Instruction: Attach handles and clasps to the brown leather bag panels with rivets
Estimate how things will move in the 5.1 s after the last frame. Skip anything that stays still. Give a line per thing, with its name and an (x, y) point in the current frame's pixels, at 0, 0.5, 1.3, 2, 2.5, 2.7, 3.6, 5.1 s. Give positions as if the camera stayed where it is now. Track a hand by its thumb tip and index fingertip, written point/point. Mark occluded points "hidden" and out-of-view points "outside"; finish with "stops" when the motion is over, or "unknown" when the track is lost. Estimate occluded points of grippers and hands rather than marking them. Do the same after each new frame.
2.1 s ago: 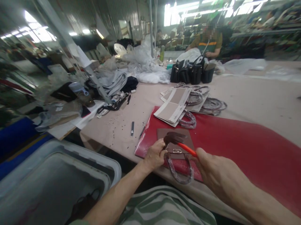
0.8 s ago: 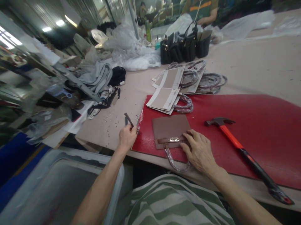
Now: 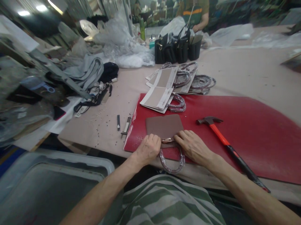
flat dark steel punch: (119, 122) (119, 122) (119, 122) (114, 119) (146, 129) (155, 133) (159, 138) (160, 135)
left hand: (156, 143)/(157, 144) (153, 146)/(157, 146) (121, 126)/(123, 124) (119, 122)/(117, 125) (150, 131)/(147, 129) (158, 136)/(158, 133) (162, 140)/(163, 137) (162, 137)/(164, 136)
right hand: (180, 141)/(175, 141) (184, 142)/(178, 146) (172, 142)/(173, 131) (172, 142)/(173, 131) (172, 145)/(173, 132) stops

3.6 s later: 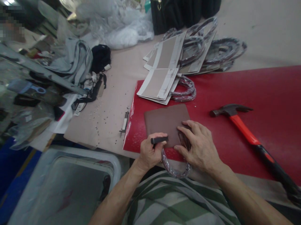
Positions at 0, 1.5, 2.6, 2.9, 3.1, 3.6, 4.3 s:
claw hammer with orange and black handle: (256, 144) (256, 144) (253, 150) (254, 167) (293, 165) (245, 169) (234, 139)
flat dark steel punch: (159, 139) (161, 135) (163, 134) (163, 134) (166, 135) (166, 135) (164, 139)
left hand: (164, 141)/(164, 137) (164, 137)/(166, 135) (165, 137)/(168, 135) (165, 137)/(168, 135) stops
right hand: (177, 144)/(177, 128) (177, 144)/(178, 129) (240, 137)/(246, 142) (244, 140)/(244, 154) (252, 146)/(255, 160) (238, 172)/(250, 179) (219, 133)/(219, 129)

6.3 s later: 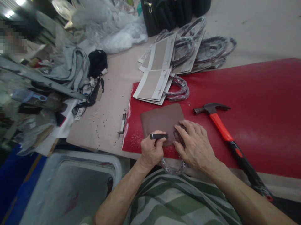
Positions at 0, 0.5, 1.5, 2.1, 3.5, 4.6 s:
claw hammer with orange and black handle: (230, 139) (230, 139) (230, 139) hidden (220, 163) (228, 140)
flat dark steel punch: (159, 136) (159, 133) (162, 124) (164, 129) (168, 132) (131, 125)
left hand: (162, 137)/(165, 134) (163, 134)/(166, 133) (165, 131)/(167, 129) (166, 134)/(168, 133) (167, 136)/(170, 134) (136, 125)/(136, 125)
right hand: (176, 139)/(175, 127) (176, 139)/(175, 127) (217, 132)/(218, 125) unknown

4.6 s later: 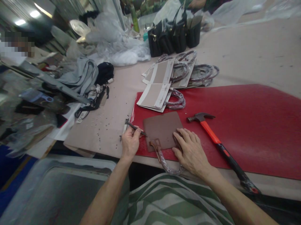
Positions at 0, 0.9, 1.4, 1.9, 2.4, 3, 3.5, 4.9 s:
brown leather bag panel with wrapped handle: (164, 130) (165, 130) (165, 132) (166, 133) (168, 136) (169, 142) (170, 141) (168, 146)
flat dark steel punch: (135, 128) (153, 131) (149, 131) (152, 138) (152, 142) (150, 143) (152, 143) (151, 151)
left hand: (140, 128)/(139, 128) (157, 132)/(157, 132) (154, 132)/(153, 131) (157, 141)/(157, 139) (157, 147)/(158, 144) (156, 147)/(156, 146) (158, 145)/(157, 143) (156, 152)/(156, 150)
right hand: (175, 146)/(174, 134) (177, 146)/(174, 135) (175, 147)/(178, 144) (176, 142)/(179, 143) (178, 147)/(180, 146) (180, 170)/(175, 168) (166, 161)/(167, 165) (168, 173)/(171, 184)

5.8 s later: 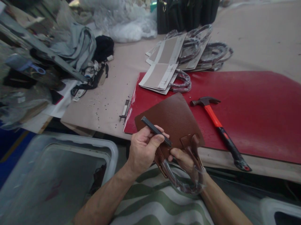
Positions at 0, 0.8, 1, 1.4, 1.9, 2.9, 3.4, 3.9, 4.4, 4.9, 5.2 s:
brown leather bag panel with wrapped handle: (170, 125) (172, 124) (174, 124) (175, 123) (171, 122) (169, 120) (169, 121) (168, 122) (169, 123) (167, 117) (166, 116)
flat dark steel punch: (156, 131) (159, 127) (157, 123) (154, 125) (151, 124) (151, 124) (152, 125) (154, 126) (157, 125) (160, 109) (162, 114)
left hand: (164, 133)/(162, 132) (164, 131)/(165, 128) (164, 126)/(162, 125) (158, 127)/(158, 124) (159, 124)/(156, 122) (162, 129)/(157, 124) (163, 129)/(157, 125) (164, 130)/(160, 127) (163, 130)/(164, 128) (166, 118)/(165, 115) (165, 121)/(166, 119)
right hand: (170, 148)/(170, 159) (170, 144)/(168, 150) unknown

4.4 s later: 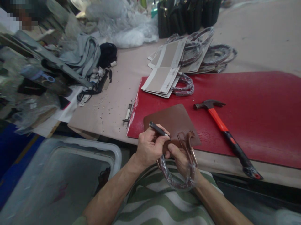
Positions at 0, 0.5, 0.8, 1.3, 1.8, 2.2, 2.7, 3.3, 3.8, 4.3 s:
claw hammer with orange and black handle: (226, 131) (226, 131) (226, 131) (226, 131) (226, 131) (222, 133) (226, 131) (223, 136) (215, 122) (219, 130)
brown leather bag panel with wrapped handle: (171, 128) (170, 121) (169, 120) stops
flat dark steel punch: (159, 130) (162, 114) (164, 118) (166, 122) (168, 124) (169, 125) (170, 125) (169, 126) (168, 125) (160, 124)
left hand: (166, 136)/(166, 133) (168, 123)/(168, 120) (168, 126)/(168, 124) (169, 127)/(169, 125) (169, 128)/(170, 127) (170, 129)/(171, 127) (170, 129)/(172, 127) (170, 129)/(172, 127) (171, 129)/(173, 125) (165, 126)/(166, 126)
right hand: (169, 145)/(168, 154) (165, 136)/(165, 143) (167, 144)/(168, 141) (186, 153)/(183, 154) (222, 134)/(223, 132) (215, 127)/(217, 132) (221, 141)/(232, 149) (219, 141)/(231, 149) (213, 122)/(211, 121) (177, 133)/(173, 121)

